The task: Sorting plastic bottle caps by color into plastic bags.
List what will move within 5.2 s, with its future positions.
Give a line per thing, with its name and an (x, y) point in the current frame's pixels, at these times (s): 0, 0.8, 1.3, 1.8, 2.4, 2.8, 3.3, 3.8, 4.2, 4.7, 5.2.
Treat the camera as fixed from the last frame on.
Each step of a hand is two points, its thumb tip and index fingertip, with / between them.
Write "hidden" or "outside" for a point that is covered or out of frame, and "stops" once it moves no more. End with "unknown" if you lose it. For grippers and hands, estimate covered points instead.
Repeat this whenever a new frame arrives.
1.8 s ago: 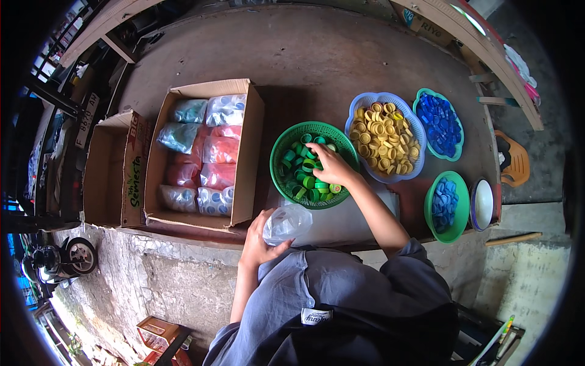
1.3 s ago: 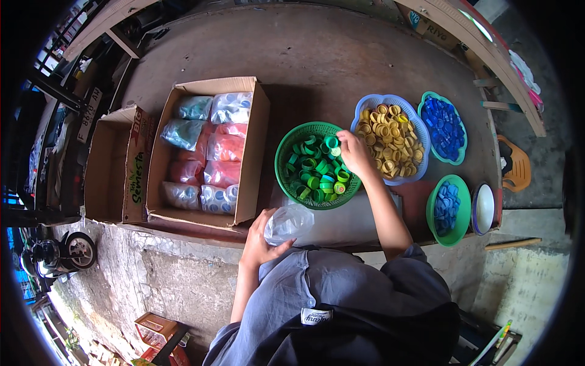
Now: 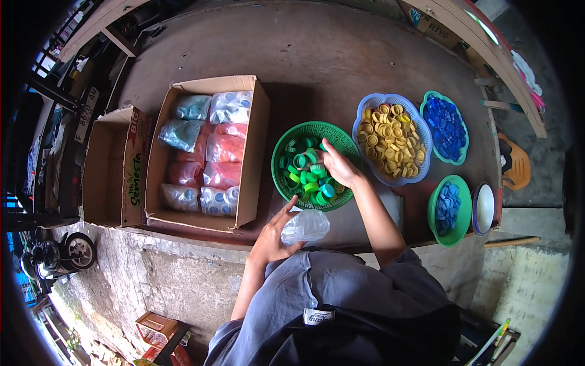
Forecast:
clear plastic bag: (305, 227) (305, 226) (285, 222) (288, 224) (289, 223) (289, 222) (289, 220) (290, 220) stops
teal bottle cap: hidden hidden (306, 165) (294, 224) (277, 230) (277, 229) (276, 228) hidden hidden hidden hidden
teal bottle cap: hidden hidden hidden hidden hidden (319, 149) (308, 191) hidden hidden hidden hidden
left hand: (300, 241)/(301, 212) (301, 240)/(301, 213) (290, 236)/(281, 207) (295, 237)/(287, 208) (292, 236)/(281, 209) unknown
right hand: (324, 138)/(301, 155) (304, 161)/(307, 154) (307, 173)/(310, 155) (297, 229)/(306, 217) (322, 147)/(326, 145) (320, 150)/(319, 142) (316, 188)/(309, 181) (336, 156)/(335, 148) (318, 152)/(319, 138) (312, 132)/(304, 149) (295, 151)/(297, 161)

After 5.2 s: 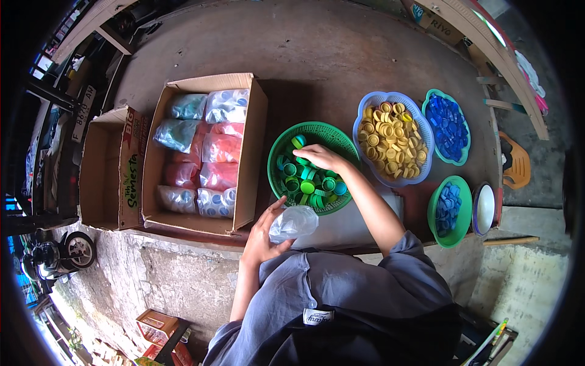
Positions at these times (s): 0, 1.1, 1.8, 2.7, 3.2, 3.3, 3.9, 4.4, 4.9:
clear plastic bag: (293, 223) (291, 223) (282, 227) (289, 223) (288, 223) (288, 224) (288, 223) (287, 224) (264, 229)
teal bottle cap: hidden (339, 169) (291, 230) hidden hidden hidden hidden hidden hidden
turquoise bottle cap: hidden hidden hidden (319, 159) (319, 152) (317, 147) (317, 149) (317, 149) hidden
left hand: (293, 237)/(286, 207) (292, 236)/(284, 207) (292, 237)/(281, 210) (289, 236)/(279, 209) (288, 237)/(279, 211) (288, 237)/(278, 211) (289, 236)/(280, 211) (288, 238)/(278, 211) (273, 241)/(260, 218)
right hand: (294, 150)/(296, 160) (340, 173)/(330, 158) (300, 224)/(289, 216) (324, 145)/(311, 149) (325, 155)/(316, 147) (322, 159)/(311, 150) (323, 167)/(323, 159) (328, 183)/(323, 161) (331, 149)/(327, 140)

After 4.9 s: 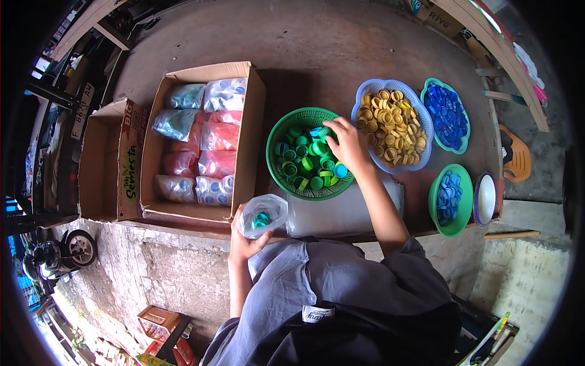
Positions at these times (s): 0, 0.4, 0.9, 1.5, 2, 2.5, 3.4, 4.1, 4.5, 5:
clear plastic bag: (262, 216) (267, 213) (266, 216) (236, 205) (221, 202) (241, 221) (241, 219) (242, 218) (244, 216) (252, 213)
left hand: (272, 228)/(258, 205) (274, 227)/(261, 202) (274, 230)/(262, 204) (196, 203)/(210, 180) (187, 203)/(202, 177) (242, 227)/(230, 208) (246, 225)/(230, 206) (247, 223)/(232, 206) (250, 223)/(233, 203) (261, 222)/(243, 203)
right hand: (329, 136)/(325, 126) (312, 172)/(306, 155) (324, 146)/(318, 141) (323, 150)/(321, 135) (320, 156)/(317, 149) (320, 166)/(318, 162) (307, 171)/(299, 165) (311, 149)/(309, 137) (295, 169)/(293, 168) (303, 163)/(298, 158)

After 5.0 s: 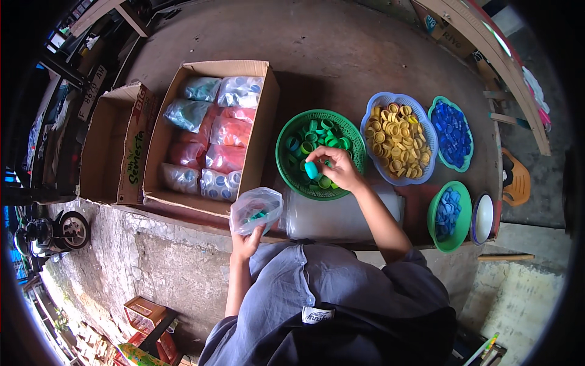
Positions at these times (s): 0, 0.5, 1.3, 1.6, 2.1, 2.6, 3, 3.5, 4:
clear plastic bag: (256, 210) (271, 214) (272, 214) (276, 213) (276, 212) (276, 217) (279, 217) stops
teal bottle cap: (312, 169) (274, 217) hidden hidden hidden hidden hidden hidden hidden
teal bottle cap: hidden hidden hidden hidden (310, 169) (275, 218) hidden hidden hidden
left hand: (264, 220)/(248, 200) (285, 225)/(271, 200) (275, 227)/(261, 202) (279, 226)/(265, 202) (278, 227)/(265, 202) (284, 229)/(272, 203) stops
right hand: (311, 166)/(307, 160) (284, 211)/(282, 205) (319, 147)/(320, 141) (303, 174)/(308, 173) (322, 164)/(321, 171) (291, 223)/(288, 214) (316, 168)/(312, 166) (322, 165)/(317, 165) (319, 176)/(319, 159)

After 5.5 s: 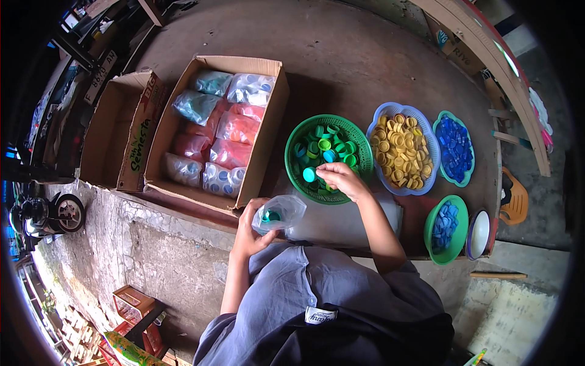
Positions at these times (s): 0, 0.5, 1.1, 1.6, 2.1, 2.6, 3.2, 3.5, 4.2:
right hand: (317, 170)/(314, 174) (341, 166)/(342, 163) (319, 170)/(320, 171) (325, 179)/(325, 170) (329, 188)/(335, 169) (334, 190)/(342, 169) (316, 167)/(317, 170) (319, 166)/(319, 169) (338, 170)/(330, 173)

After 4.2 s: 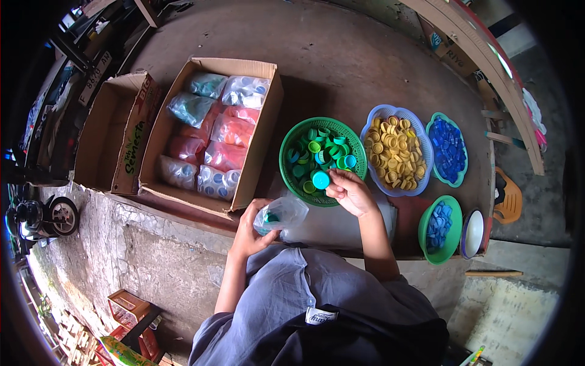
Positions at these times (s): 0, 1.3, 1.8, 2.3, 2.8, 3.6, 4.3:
teal bottle cap: hidden hidden (324, 176) (276, 217) hidden hidden hidden
turquoise bottle cap: hidden hidden hidden hidden hidden (328, 175) (287, 222)
right hand: (333, 172)/(325, 175) (314, 175)/(320, 162) (320, 185)/(333, 172) (284, 228)/(290, 207) (316, 173)/(309, 164) (329, 186)/(323, 178) (287, 227)/(290, 218)

